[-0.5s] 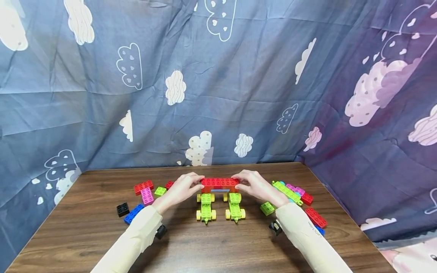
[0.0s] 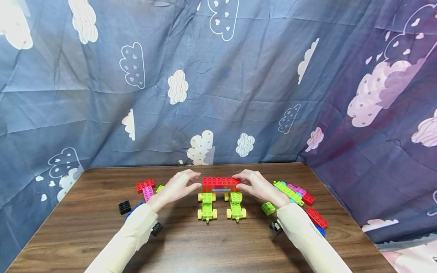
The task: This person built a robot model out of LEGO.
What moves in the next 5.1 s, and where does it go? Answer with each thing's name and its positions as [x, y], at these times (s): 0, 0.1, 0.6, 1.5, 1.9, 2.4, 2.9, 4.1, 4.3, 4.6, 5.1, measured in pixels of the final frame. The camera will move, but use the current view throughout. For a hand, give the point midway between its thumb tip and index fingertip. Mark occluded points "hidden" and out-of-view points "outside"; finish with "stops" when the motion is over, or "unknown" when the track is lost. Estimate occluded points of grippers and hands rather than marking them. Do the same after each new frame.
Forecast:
black square brick: [125, 207] [125, 207] [125, 207] [125, 205] [126, 199] [127, 193] [143, 184] [189, 174] [193, 175] [198, 175] [201, 177]
left hand: [208, 180] [203, 180] [165, 187] [133, 203] [133, 200] [134, 195] [151, 184] [195, 175] [199, 175] [204, 176] [207, 178]

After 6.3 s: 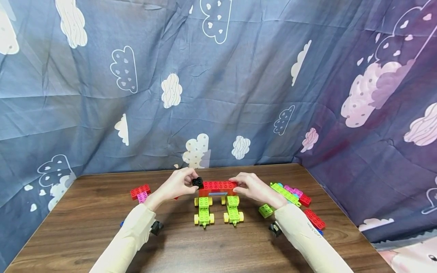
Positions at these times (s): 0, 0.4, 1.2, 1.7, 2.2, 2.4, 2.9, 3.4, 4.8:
right hand: [238, 185] [238, 185] [238, 185] [238, 185] [237, 186] [238, 186] [252, 181] [261, 193] [259, 193]

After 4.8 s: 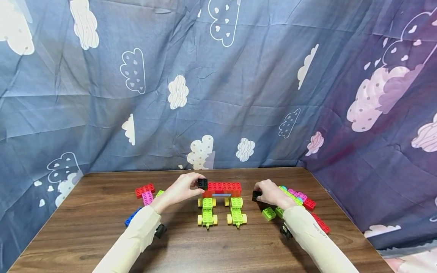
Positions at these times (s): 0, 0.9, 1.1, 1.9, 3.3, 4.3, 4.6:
black square brick: [257, 196] [255, 188] [254, 186] [248, 183] [241, 183] stops
right hand: [263, 195] [262, 187] [261, 185] [255, 182] [248, 183] stops

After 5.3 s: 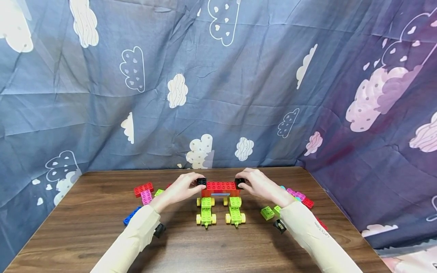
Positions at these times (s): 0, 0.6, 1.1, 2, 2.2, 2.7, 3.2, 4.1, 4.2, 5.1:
lime green square brick: [159, 194] [159, 194] [160, 194] [161, 195] [162, 194] [162, 194] [161, 189] [180, 171] [182, 169] [212, 176]
left hand: [212, 184] [212, 184] [199, 180] [169, 194] [170, 197] [169, 198] [168, 192] [191, 171] [194, 170] [222, 177]

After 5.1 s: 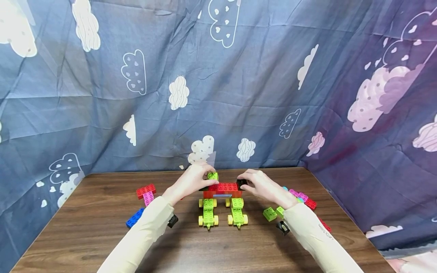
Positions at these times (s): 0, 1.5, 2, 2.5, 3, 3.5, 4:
lime green square brick: [213, 177] [219, 183] stops

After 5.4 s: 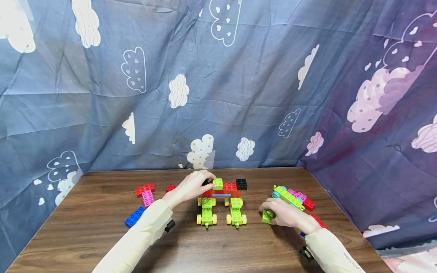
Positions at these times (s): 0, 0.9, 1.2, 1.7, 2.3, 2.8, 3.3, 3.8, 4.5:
lime green square brick: [268, 216] [263, 208] [260, 197] [245, 184] [233, 180] [228, 181] stops
right hand: [270, 215] [269, 207] [266, 196] [251, 182] [239, 179] [233, 181] stops

